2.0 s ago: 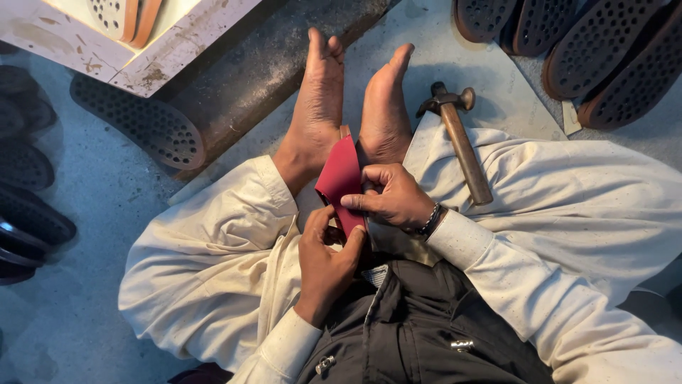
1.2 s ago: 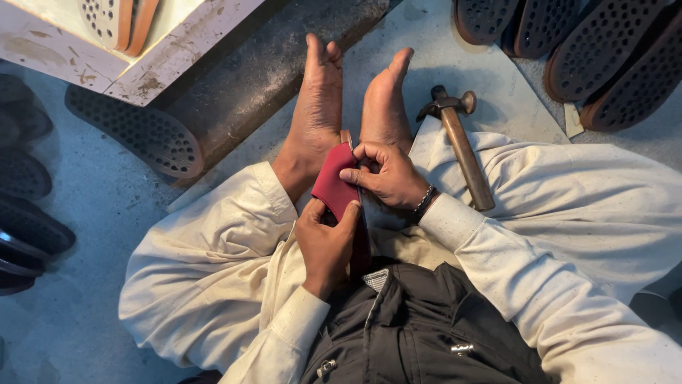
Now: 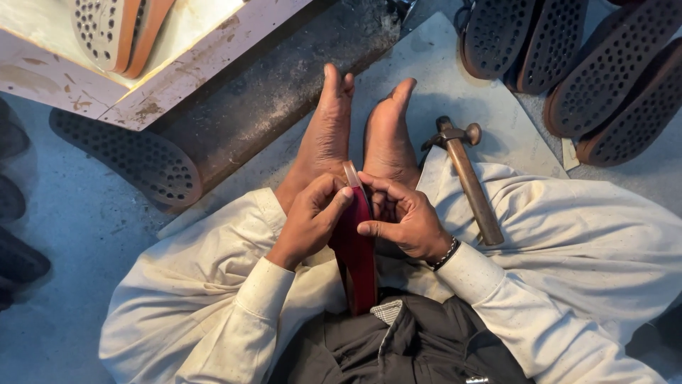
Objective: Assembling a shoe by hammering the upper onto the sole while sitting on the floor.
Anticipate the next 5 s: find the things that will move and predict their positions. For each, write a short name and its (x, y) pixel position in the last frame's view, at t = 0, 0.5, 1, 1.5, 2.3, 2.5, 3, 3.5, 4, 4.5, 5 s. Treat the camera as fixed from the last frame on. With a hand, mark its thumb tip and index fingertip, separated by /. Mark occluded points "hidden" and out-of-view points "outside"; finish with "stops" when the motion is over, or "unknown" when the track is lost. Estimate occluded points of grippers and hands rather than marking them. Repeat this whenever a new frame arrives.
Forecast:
red slide sandal: (355, 237) (353, 234) (353, 233) (355, 237) (348, 248) (360, 248) (366, 254) (368, 246) (366, 234) (356, 250) (358, 243)
left hand: (350, 189)/(345, 204) (348, 188)/(343, 205) (349, 186)/(342, 200) (351, 183)/(348, 197) (360, 319)/(344, 277) (364, 315)/(337, 259) (384, 316)/(360, 261) (382, 310)/(359, 259) (362, 270)/(350, 256) (351, 286)/(340, 243) (352, 263)/(342, 220)
right hand: (359, 228)/(363, 178) (356, 227)/(360, 179) (356, 199)/(360, 173) (359, 194)/(365, 180) (357, 261)/(367, 216) (383, 257)/(376, 268) (384, 275)/(393, 288) (380, 245)/(388, 249) (362, 255)/(378, 258) (374, 211)/(371, 209) (370, 200)/(370, 199)

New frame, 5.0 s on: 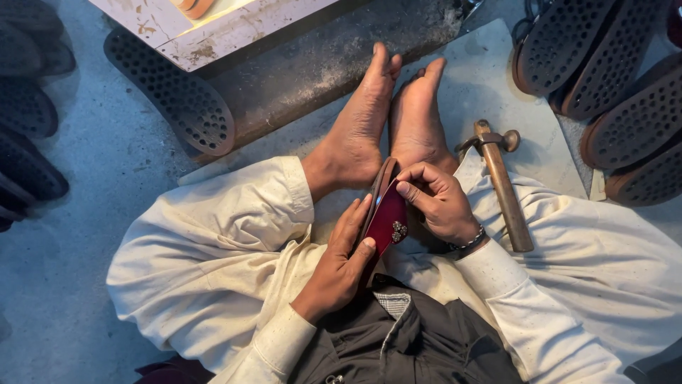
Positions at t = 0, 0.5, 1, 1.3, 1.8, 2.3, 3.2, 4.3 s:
red slide sandal: (380, 222) (381, 221) (383, 217) (385, 217) (382, 217) (341, 219) (354, 254) (315, 267)
wooden-handled cobbler's hammer: (501, 179) (501, 179) (501, 179) (501, 179) (501, 179) (462, 156) (365, 232) (475, 219)
left hand: (372, 238)/(370, 195) (379, 208)/(376, 174) (384, 191)/(380, 175) (385, 184)/(379, 174) (414, 238)/(370, 182) (330, 240)/(335, 211) (347, 271)/(361, 240) (268, 240)/(223, 187)
right hand: (399, 183)/(399, 182) (393, 181)/(395, 179) (393, 175)/(396, 175) (391, 175)/(393, 174) (420, 157)/(423, 155) (474, 173)/(464, 128) (370, 301)/(372, 200) (467, 268)/(453, 193)

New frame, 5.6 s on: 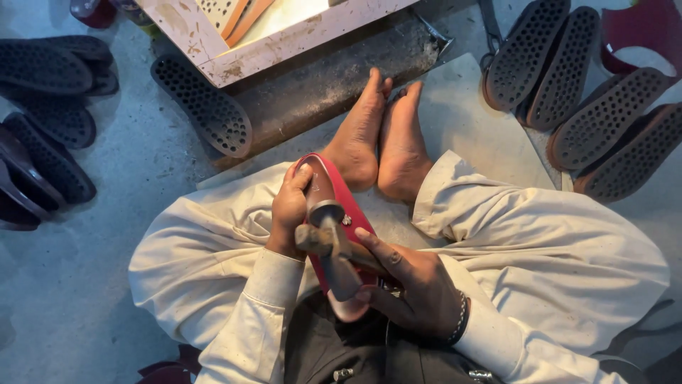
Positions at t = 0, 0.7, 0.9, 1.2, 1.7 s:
red slide sandal: (336, 235) (351, 253) (347, 253) (351, 261) (285, 159)
wooden-handled cobbler's hammer: (355, 256) (444, 206) (458, 198) (430, 200) (442, 198)
left hand: (306, 168)/(312, 160) (347, 167)/(339, 147) (349, 169)/(341, 150) (369, 171)/(370, 155) (300, 192)/(305, 187)
right hand: (365, 290)/(363, 233) (447, 214)/(420, 210) (461, 202)/(431, 204) (434, 191)/(408, 209) (445, 211)/(423, 190)

